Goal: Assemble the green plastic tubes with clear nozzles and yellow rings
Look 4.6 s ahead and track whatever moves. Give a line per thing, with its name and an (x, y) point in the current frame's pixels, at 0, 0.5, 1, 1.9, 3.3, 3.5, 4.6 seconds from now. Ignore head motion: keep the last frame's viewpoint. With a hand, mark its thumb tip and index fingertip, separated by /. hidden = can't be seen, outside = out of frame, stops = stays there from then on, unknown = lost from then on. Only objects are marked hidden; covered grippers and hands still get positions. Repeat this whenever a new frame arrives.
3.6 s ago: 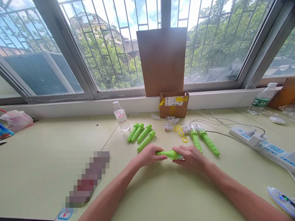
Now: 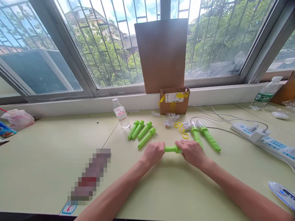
green plastic tube with clear nozzle: (169, 149) (167, 150) (169, 152) (168, 150) (167, 151) (167, 155) (170, 153)
left hand: (159, 149)/(160, 151) (161, 153)/(159, 155) (164, 158)/(163, 160) (161, 154)/(161, 155) (162, 154)/(160, 156) (169, 166)/(161, 166) (162, 155)/(162, 156)
right hand: (186, 149)/(181, 149) (182, 143)/(177, 144) (182, 144)/(179, 146) (183, 145)/(178, 146) (180, 143)/(175, 143) (179, 144)/(173, 144) (187, 151)/(180, 151)

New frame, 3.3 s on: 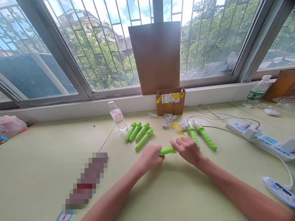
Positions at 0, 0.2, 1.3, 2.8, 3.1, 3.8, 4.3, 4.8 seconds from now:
green plastic tube with clear nozzle: (165, 151) (166, 155) (168, 153) (179, 149) (184, 140) (202, 127) (210, 128) (209, 131)
left hand: (160, 155)/(159, 157) (167, 167)/(160, 167) (161, 156)/(161, 156) (162, 139)/(173, 152) (148, 132)/(164, 137) (149, 133)/(163, 135) (157, 136)/(166, 141) (158, 137)/(167, 141)
right hand: (178, 143)/(173, 143) (177, 144)/(171, 144) (185, 150)/(178, 150) (174, 140)/(174, 146) (178, 137)/(183, 142) (199, 128)/(204, 127) (207, 130)/(211, 130) (206, 129)/(209, 129)

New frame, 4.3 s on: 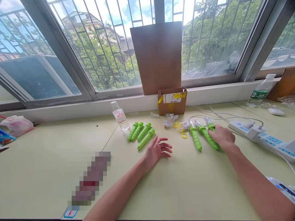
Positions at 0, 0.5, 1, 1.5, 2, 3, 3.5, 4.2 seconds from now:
green plastic tube with clear nozzle: (212, 128) (211, 131) (211, 130) (215, 137) stops
green plastic tube: (146, 139) (146, 139) (146, 139) (146, 139) (146, 139) (152, 137) (164, 144) (165, 144)
yellow ring: (184, 136) (184, 136) (184, 136) (184, 136) (182, 135) (178, 134) (178, 140) (177, 141)
left hand: (159, 136)/(168, 141) (159, 137)/(169, 141) (160, 137)/(169, 141) (160, 138)/(169, 141) (161, 141)/(161, 141) (154, 139)/(155, 134) (166, 146)/(170, 143) (165, 146)/(168, 144)
right hand: (209, 130)/(213, 130) (208, 129)/(211, 129) (209, 127)/(210, 126) (190, 132)/(189, 128) (182, 139)/(179, 135) (184, 139)/(177, 136) (178, 141)/(175, 136) (178, 143)/(175, 135)

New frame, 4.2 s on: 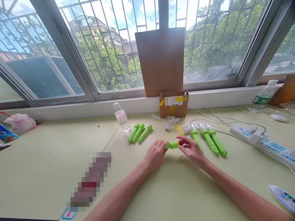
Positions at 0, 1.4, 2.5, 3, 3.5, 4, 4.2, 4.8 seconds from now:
green plastic tube: (166, 147) (165, 148) (166, 149) (166, 149) (165, 150) (167, 152) stops
yellow ring: (178, 144) (176, 143) (176, 145) (176, 143) (175, 143) (175, 147) stops
left hand: (166, 149)/(169, 146) (167, 150)/(168, 145) (168, 151)/(169, 146) (168, 151)/(169, 146) (169, 151)/(169, 144) (171, 154)/(174, 144) (172, 155)/(174, 144) (171, 156)/(174, 146)
right hand: (179, 146)/(176, 138) (178, 149)/(174, 140) (177, 149)/(175, 144) (176, 148)/(175, 143) (177, 148)/(175, 143) (176, 151)/(174, 147) stops

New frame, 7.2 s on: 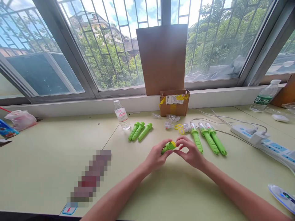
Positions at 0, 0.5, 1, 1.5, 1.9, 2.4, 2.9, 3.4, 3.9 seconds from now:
green plastic tube: (164, 150) (163, 157) (163, 158) (162, 159) (161, 159) (162, 159) (162, 159) (164, 154) (165, 149)
left hand: (172, 151)/(173, 142) (172, 147)/(172, 141) (170, 144)/(172, 142) (176, 151)/(172, 144) (173, 149)/(171, 144) (171, 144)/(174, 149) (168, 141)/(173, 155) (175, 151)/(171, 148) (173, 149)/(170, 149)

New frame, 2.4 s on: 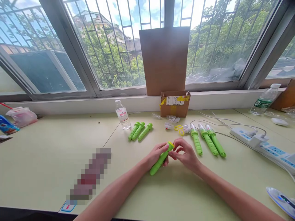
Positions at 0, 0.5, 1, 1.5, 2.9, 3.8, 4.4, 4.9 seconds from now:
green plastic tube: (161, 159) (162, 159) (164, 154) (165, 149) (167, 145) (168, 145) (168, 145) (168, 142)
yellow ring: (171, 144) (171, 144) (174, 143) (175, 141) (178, 140) (178, 140) (178, 141) (181, 139)
left hand: (170, 144)/(173, 150) (168, 142)/(173, 155) (175, 151)/(171, 148) (172, 149)/(169, 149) (167, 148)/(167, 148) (168, 145)/(167, 149) (168, 150)/(165, 143) (150, 131)/(155, 137)
right hand: (170, 152)/(175, 149) (171, 152)/(174, 149) (173, 151)/(176, 148) (174, 149)/(176, 144) (175, 146)/(179, 143) (176, 145)/(180, 142) (176, 146)/(180, 145) (177, 144)/(182, 143)

